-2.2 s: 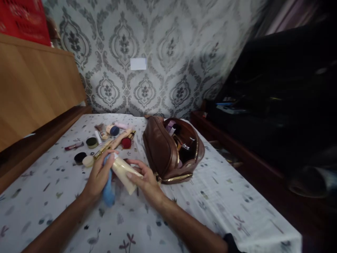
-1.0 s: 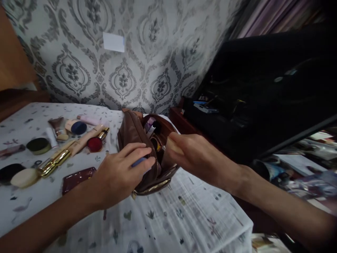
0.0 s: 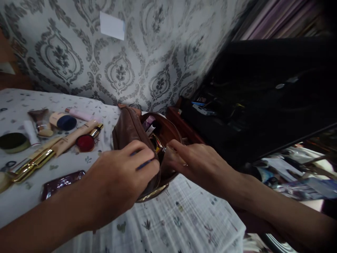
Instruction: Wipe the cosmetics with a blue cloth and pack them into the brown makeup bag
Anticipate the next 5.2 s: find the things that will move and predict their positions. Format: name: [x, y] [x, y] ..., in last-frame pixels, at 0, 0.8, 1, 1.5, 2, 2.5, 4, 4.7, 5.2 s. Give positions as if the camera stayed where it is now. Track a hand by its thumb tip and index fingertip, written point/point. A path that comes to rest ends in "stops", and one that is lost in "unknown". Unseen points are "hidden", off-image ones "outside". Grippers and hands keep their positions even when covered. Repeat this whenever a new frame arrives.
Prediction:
blue cloth: [144, 164] [177, 139] [176, 138] [142, 145] [143, 147] [141, 150] hidden [108, 193] [83, 223]
brown leather makeup bag: [147, 150] [147, 156] [147, 156] [148, 156] [149, 156] [149, 156] [155, 153] [157, 157] [157, 157]
left hand: [145, 169]/[156, 170] [177, 144]/[180, 143] [173, 143]/[178, 144] [166, 146]/[181, 145] [173, 150]/[176, 147] [171, 149]/[170, 152] unknown
right hand: [172, 159]/[173, 156] [179, 165]/[173, 171] [178, 164]/[174, 173] [178, 165]/[170, 167] [184, 164]/[178, 153] [183, 164]/[189, 160] [184, 194]/[173, 190] [188, 205]/[185, 183] [138, 232]/[153, 174]

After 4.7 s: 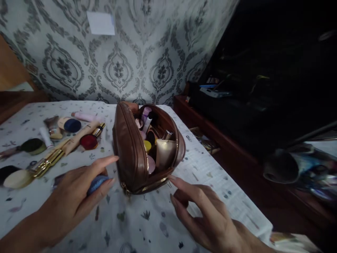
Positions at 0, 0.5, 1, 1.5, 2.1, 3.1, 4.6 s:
blue cloth: [96, 185] [83, 210] [83, 205] [81, 205] [60, 229] [38, 219] hidden
left hand: [108, 179]/[117, 157] [93, 208]/[97, 192] [97, 201]/[98, 189] [95, 193]/[97, 187] [79, 187]/[83, 191] [47, 177]/[54, 174] unknown
right hand: [179, 196]/[168, 174] [129, 221]/[143, 166] [131, 215]/[145, 170] [136, 216]/[146, 173] [76, 221]/[74, 184] [85, 207]/[73, 201] outside

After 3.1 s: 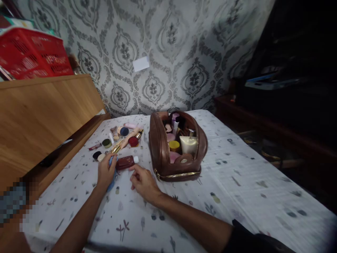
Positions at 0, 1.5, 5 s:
blue cloth: [112, 177] hidden [151, 138]

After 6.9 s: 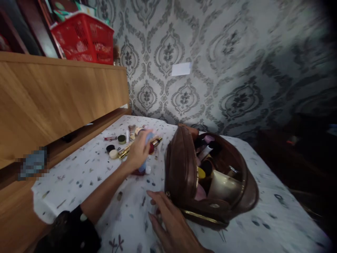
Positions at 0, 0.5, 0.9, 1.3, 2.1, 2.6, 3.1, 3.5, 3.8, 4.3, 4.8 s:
blue cloth: [146, 151] [120, 146] hidden hidden hidden [128, 181] [119, 179] [111, 181] [113, 178] [109, 179] [108, 179]
pale pink tube: [151, 129] [151, 129] hidden hidden [136, 159] [138, 187] [130, 189] [123, 189] [128, 186] [125, 190] [126, 192]
left hand: [148, 141]/[154, 132] [119, 133]/[120, 129] [152, 128]/[154, 126] [158, 134]/[158, 131] [136, 158]/[140, 152] [137, 187]/[134, 177] [127, 178]/[126, 177] [120, 159]/[118, 164] [121, 171]/[120, 165] [118, 170]/[115, 170] [118, 165]/[114, 168]
right hand: [154, 216]/[144, 194] [137, 199]/[135, 191] [137, 201]/[135, 194] [136, 203]/[134, 194] [142, 198]/[150, 171] [144, 199]/[140, 186] [140, 200]/[140, 199] [137, 205]/[136, 200] [145, 197]/[139, 183] [138, 209]/[137, 184] [142, 207]/[134, 194]

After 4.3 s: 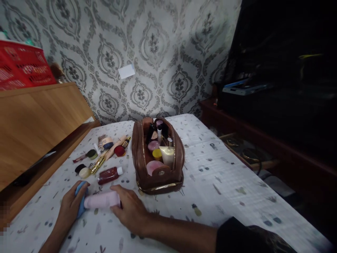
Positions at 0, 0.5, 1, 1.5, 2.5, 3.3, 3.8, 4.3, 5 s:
blue cloth: [81, 199] [80, 199] [83, 195] [111, 176] [103, 191] [95, 189] [87, 194] [97, 193] [111, 192]
pale pink tube: [103, 200] [101, 201] [103, 196] [105, 199] [81, 191] [81, 191] [81, 191] [86, 184] [93, 174]
dark red bottle with white cap: [109, 175] [109, 175] [109, 175] [115, 175] [116, 184] [110, 184] [113, 178] [112, 175] [121, 182]
left hand: [88, 185]/[87, 187] [85, 180]/[86, 185] [90, 176]/[90, 174] [118, 178]/[120, 166] [115, 174]/[117, 178] [105, 165]/[106, 173] [108, 181]/[107, 181] unknown
right hand: [114, 210]/[110, 188] [117, 206]/[107, 198] [115, 209]/[109, 198] [113, 202]/[111, 195] [114, 185]/[115, 183] [114, 184]/[117, 179] [117, 182]/[116, 179] [120, 183]/[116, 179] [120, 188]/[116, 180]

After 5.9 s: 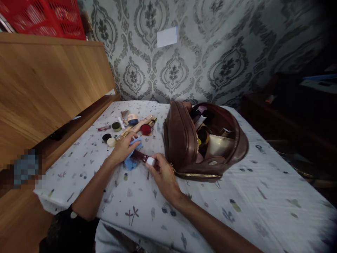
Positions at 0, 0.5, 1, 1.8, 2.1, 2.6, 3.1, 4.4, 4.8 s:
blue cloth: [132, 157] [145, 157] [130, 160] [128, 168] [130, 166] [115, 181] [118, 182] hidden [181, 157]
dark red bottle with white cap: [142, 157] [145, 161] [138, 162] [136, 169] [134, 171] [130, 174] [129, 178] [214, 153] [270, 114]
left hand: [140, 140]/[138, 139] [145, 149]/[142, 156] [134, 143]/[134, 147] [130, 154]/[124, 164] [135, 155]/[129, 163] [127, 159]/[124, 168] [138, 160]/[130, 171] unknown
right hand: [148, 164]/[149, 164] [146, 166]/[148, 164] [145, 167]/[145, 164] [140, 171]/[141, 167] [141, 176]/[137, 170] [141, 177]/[137, 172] [139, 185]/[133, 183] [231, 171]/[223, 152] [287, 114]/[280, 106]

